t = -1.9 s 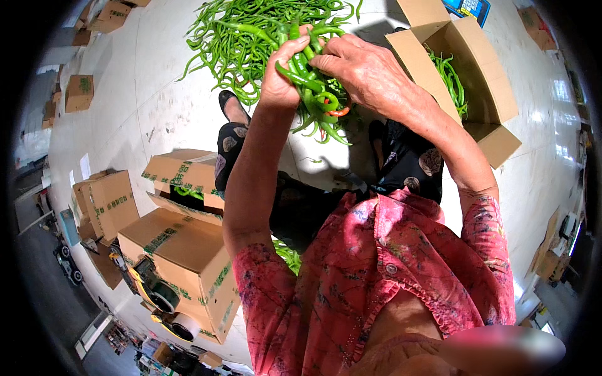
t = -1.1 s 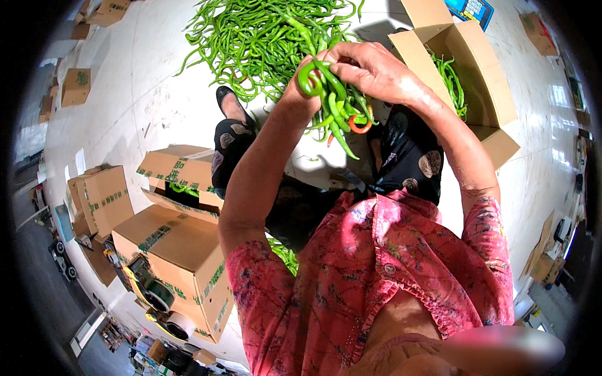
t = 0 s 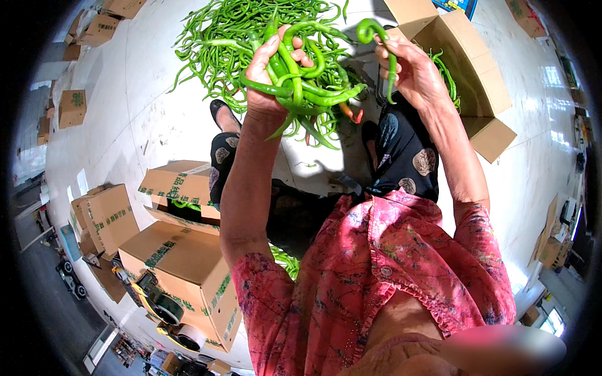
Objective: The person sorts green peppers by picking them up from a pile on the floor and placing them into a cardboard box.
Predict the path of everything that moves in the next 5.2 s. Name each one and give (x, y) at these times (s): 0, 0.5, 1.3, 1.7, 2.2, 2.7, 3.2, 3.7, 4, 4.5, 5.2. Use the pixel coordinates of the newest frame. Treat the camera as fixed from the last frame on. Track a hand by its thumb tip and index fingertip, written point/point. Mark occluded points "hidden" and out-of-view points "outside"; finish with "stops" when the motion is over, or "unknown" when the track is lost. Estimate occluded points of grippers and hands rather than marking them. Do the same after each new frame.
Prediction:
thin curved green pepper: hidden hidden (311, 106) (329, 133) (478, 41) hidden hidden hidden hidden hidden hidden
curled green pepper: (314, 47) (311, 45) hidden hidden (317, 54) (324, 51) (331, 56) (360, 39) (431, 37) hidden hidden
long arched green pepper: hidden hidden hidden hidden hidden hidden hidden hidden hidden (326, 93) (332, 65)
long light green pepper: (294, 75) (292, 73) (301, 67) (312, 78) (299, 76) (301, 80) (309, 84) stops
left hand: (272, 39)/(287, 30) (268, 39)/(287, 30) (288, 45)/(293, 43) (297, 49)/(301, 47) (283, 46)/(294, 40) (276, 47)/(300, 29) (289, 53)/(312, 34) (288, 50)/(302, 37) (284, 49)/(301, 35) (283, 50)/(300, 35) (283, 48)/(304, 28)
right hand: (392, 43)/(378, 39) (459, 56)/(460, 48) (323, 115)/(323, 104) (350, 123)/(337, 112) (479, 55)/(474, 44) (376, 86)/(368, 83) (350, 57)/(349, 46) (393, 51)/(386, 48) (445, 60)/(445, 52) (415, 90)/(412, 77) (340, 85)/(335, 83)

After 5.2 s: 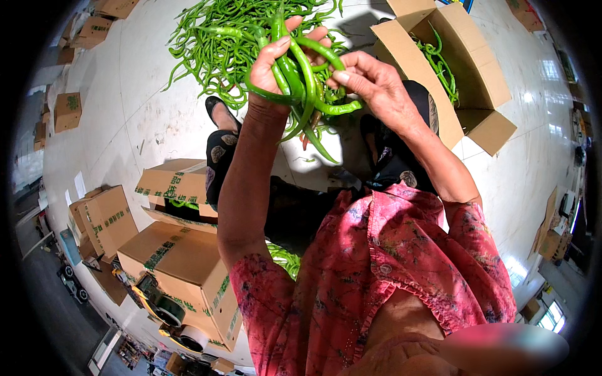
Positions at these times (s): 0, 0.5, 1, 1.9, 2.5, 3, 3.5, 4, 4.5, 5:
bunch of green peppers: (292, 77) (292, 79) (295, 78) (293, 80) (309, 83) (309, 83) (318, 88) (316, 87) (315, 84) (306, 86)
long arched green pepper: (329, 56) (383, 32) (464, 51) hidden hidden hidden hidden hidden hidden hidden
long light green pepper: (307, 73) (305, 75) (309, 74) (306, 73) (352, 63) (401, 39) (411, 49) (464, 46) hidden hidden
curved dark green pepper: (267, 95) (265, 92) (268, 89) (275, 88) hidden hidden (322, 93) (316, 91) (325, 88) (363, 62)
left hand: (278, 40)/(299, 20) (277, 41)/(296, 22) (278, 40)/(298, 23) (278, 39)/(295, 28) (313, 48)/(318, 48) (314, 49)/(329, 43) (333, 62)/(339, 57) (320, 56)/(325, 46) (314, 53)/(318, 43) (298, 48)/(308, 37)
right hand: (338, 76)/(333, 75) (390, 44)/(376, 41) (457, 63)/(459, 58) (319, 101)/(326, 87) (351, 66)/(355, 69) (424, 53)/(423, 51) (444, 64)/(434, 54) (477, 69)/(473, 61) (346, 101)/(349, 85) (359, 63)/(347, 59)

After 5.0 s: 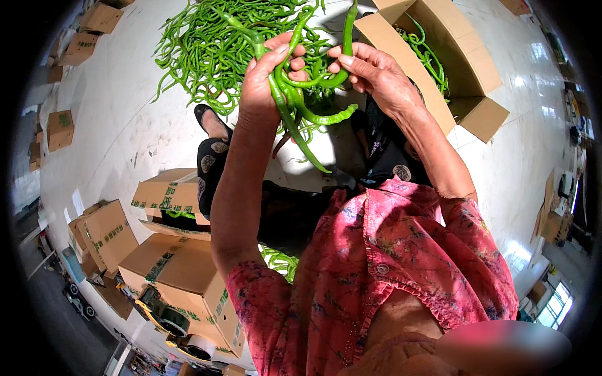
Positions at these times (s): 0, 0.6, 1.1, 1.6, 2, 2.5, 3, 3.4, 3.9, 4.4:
bunch of green peppers: (290, 86) (280, 78) (276, 84) (279, 82) (290, 80) (303, 81) (304, 85) (295, 83) (297, 84) (289, 84)
curved dark green pepper: (346, 58) (458, 41) hidden hidden hidden hidden hidden hidden hidden hidden
wavy green pepper: (294, 42) (275, 48) (271, 53) (280, 51) (303, 50) (313, 48) (335, 31) (305, 63) (316, 46) (314, 54)
left hand: (279, 49)/(289, 37) (259, 47)/(275, 33) (254, 43)/(272, 34) (263, 45)/(279, 35) (289, 54)/(302, 37) (297, 64)/(301, 42) (313, 61)/(320, 60) (293, 47)/(296, 42) (309, 57)/(318, 52) (279, 48)/(293, 35)
right hand: (342, 59)/(330, 57) (452, 44)/(445, 35) (347, 108)/(344, 90) (306, 110)/(315, 92) (300, 88)/(310, 71) (311, 70)/(309, 74) (331, 46)/(330, 52) (331, 86)/(323, 65) (310, 86)/(306, 63) (314, 76)/(303, 72)

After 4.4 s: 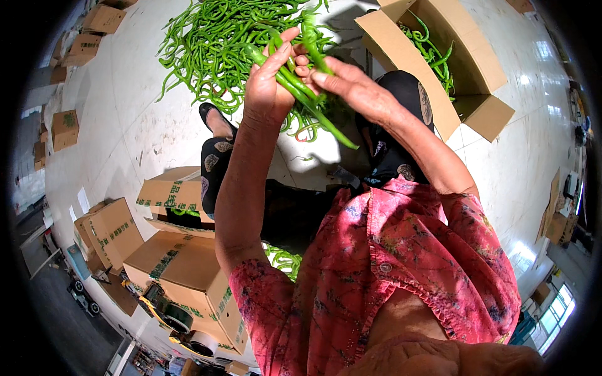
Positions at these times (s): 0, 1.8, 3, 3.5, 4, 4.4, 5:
bunch of green peppers: (292, 83) (273, 88) hidden hidden hidden hidden hidden
left hand: (281, 47)/(295, 35) (251, 50)/(266, 45) (275, 81)/(278, 79) (288, 120)/(275, 117) (304, 92)/(269, 105) (304, 93)/(272, 99) (301, 102)/(274, 100)
right hand: (316, 75)/(305, 71) (441, 49)/(450, 35) (432, 59)/(432, 47) (338, 141)/(327, 135) (340, 147)/(317, 131) (345, 144)/(322, 129) (342, 143)/(320, 126)

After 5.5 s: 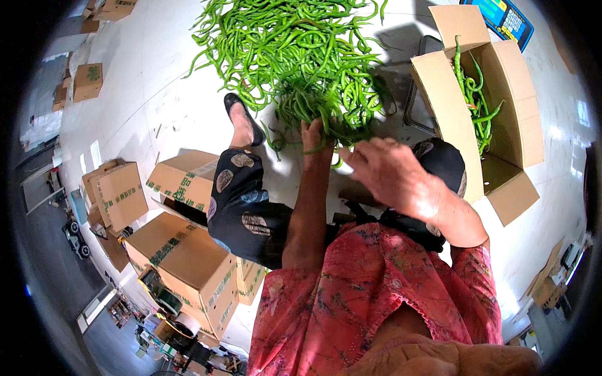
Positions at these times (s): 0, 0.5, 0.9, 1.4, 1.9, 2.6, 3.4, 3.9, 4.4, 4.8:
bunch of thick green peppers: (310, 108) (289, 93) (322, 71) (326, 86) (281, 89) (284, 90) (281, 93) (280, 90) (278, 100) (274, 104)
long curved green pepper: hidden hidden hidden (370, 124) (377, 119) (510, 80) (465, 57) hidden hidden hidden
left hand: (322, 119)/(313, 106) (310, 132)/(305, 74) (336, 101)/(337, 67) (345, 107)/(349, 80) (292, 92)/(290, 58) (296, 103)/(290, 60) (296, 104)/(286, 65) (297, 98)/(290, 63) (285, 105)/(287, 69) (284, 109)/(287, 71)
right hand: (362, 176)/(347, 151) (348, 120)/(328, 106) (364, 70)/(344, 75) (343, 79)/(336, 83) (368, 68)/(347, 75) (511, 96)/(513, 81) (462, 71)/(454, 69) (480, 96)/(478, 79) outside outside

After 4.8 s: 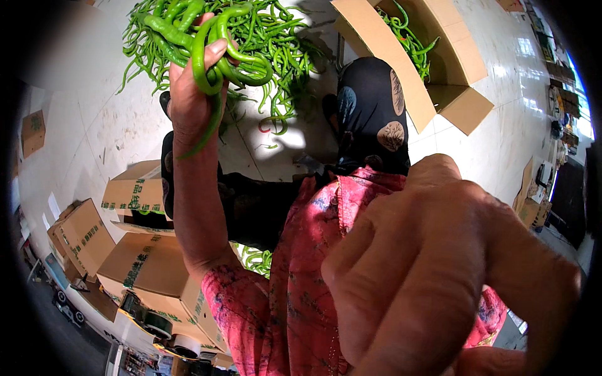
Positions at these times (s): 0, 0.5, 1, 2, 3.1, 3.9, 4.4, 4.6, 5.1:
bunch of thick green peppers: (205, 47) (208, 45) (208, 46) (241, 32) (206, 52) (199, 60) (227, 35) (240, 33) (199, 45)
pair of slender green peppers: hidden hidden hidden hidden hidden hidden (273, 12) (284, 23) (315, 28)
left hand: (215, 45)/(215, 19) (219, 45)/(218, 18) (218, 47)/(215, 21) (273, 57)/(264, 27) (223, 45)/(228, 44) (211, 51)/(223, 47) (264, 49)/(248, 21) (274, 52)/(265, 28) (222, 48)/(227, 25)
right hand: (385, 361)/(337, 362) (378, 358)/(333, 356) (343, 323)/(295, 306) (288, 14)/(277, 24) (313, 279)/(269, 252) (284, 244)/(243, 204) (274, 26)/(260, 32) (282, 19)/(263, 27) (331, 15)/(298, 16)

